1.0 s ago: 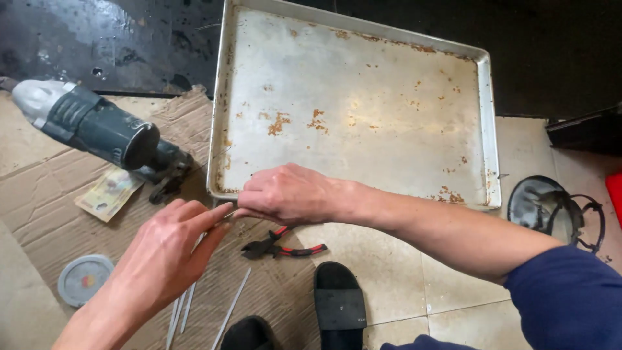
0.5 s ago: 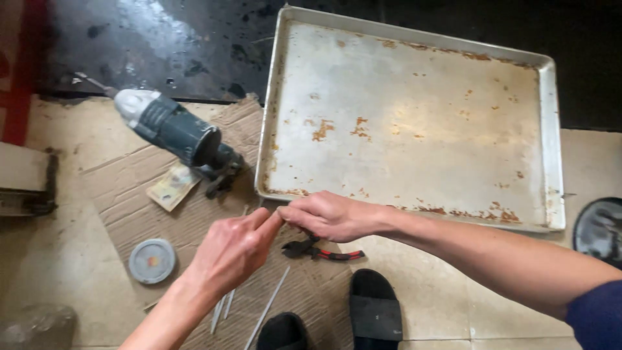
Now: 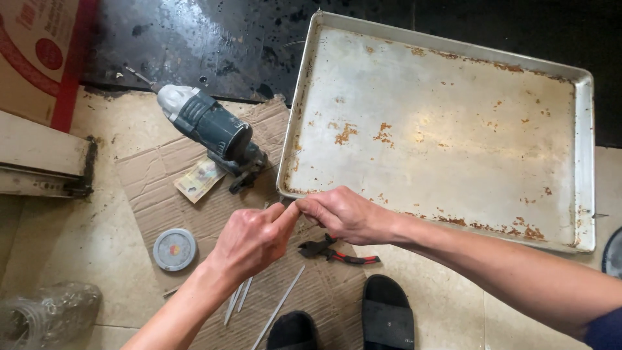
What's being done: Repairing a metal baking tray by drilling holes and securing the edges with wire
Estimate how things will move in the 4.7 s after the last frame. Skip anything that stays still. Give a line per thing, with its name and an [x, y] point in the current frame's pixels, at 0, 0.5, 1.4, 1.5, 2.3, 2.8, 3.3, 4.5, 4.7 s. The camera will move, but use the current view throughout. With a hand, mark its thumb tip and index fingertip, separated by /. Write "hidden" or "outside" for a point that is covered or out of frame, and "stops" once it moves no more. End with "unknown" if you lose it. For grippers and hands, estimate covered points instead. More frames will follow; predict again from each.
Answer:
thin metal wire: [295, 202] [292, 198] [299, 207] [306, 197] [449, 181] [446, 137] [568, 34] [593, 54] [573, 58]
left hand: [288, 217]/[296, 214] [281, 213]/[297, 199] [284, 217]/[297, 203] [285, 214]/[293, 204] [458, 193]/[467, 168] [459, 153]/[473, 125] [570, 52]/[571, 52] outside/[606, 91] [613, 60]/[589, 94]
right hand: [300, 200]/[321, 225] [296, 195]/[312, 223] [310, 193]/[324, 215] [327, 182]/[337, 207] [470, 218]/[460, 257] [447, 172]/[442, 211] [609, 35]/[585, 71] [569, 51]/[547, 61] [550, 51]/[532, 64]

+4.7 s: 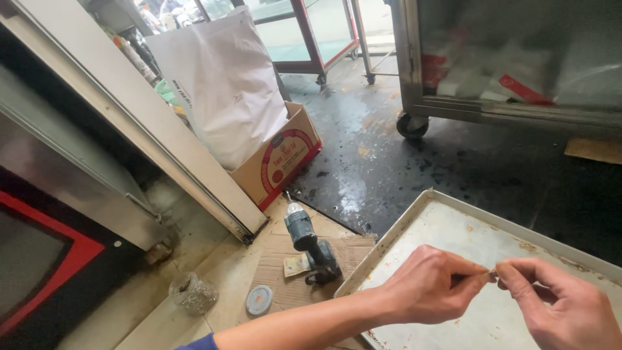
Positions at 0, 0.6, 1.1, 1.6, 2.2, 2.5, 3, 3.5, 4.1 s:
thin metal wire: [491, 273] outside outside outside outside outside outside outside outside
left hand: [480, 276]/[452, 291] outside outside outside outside outside outside outside outside
right hand: [502, 267]/[498, 274] outside outside outside outside outside outside outside outside

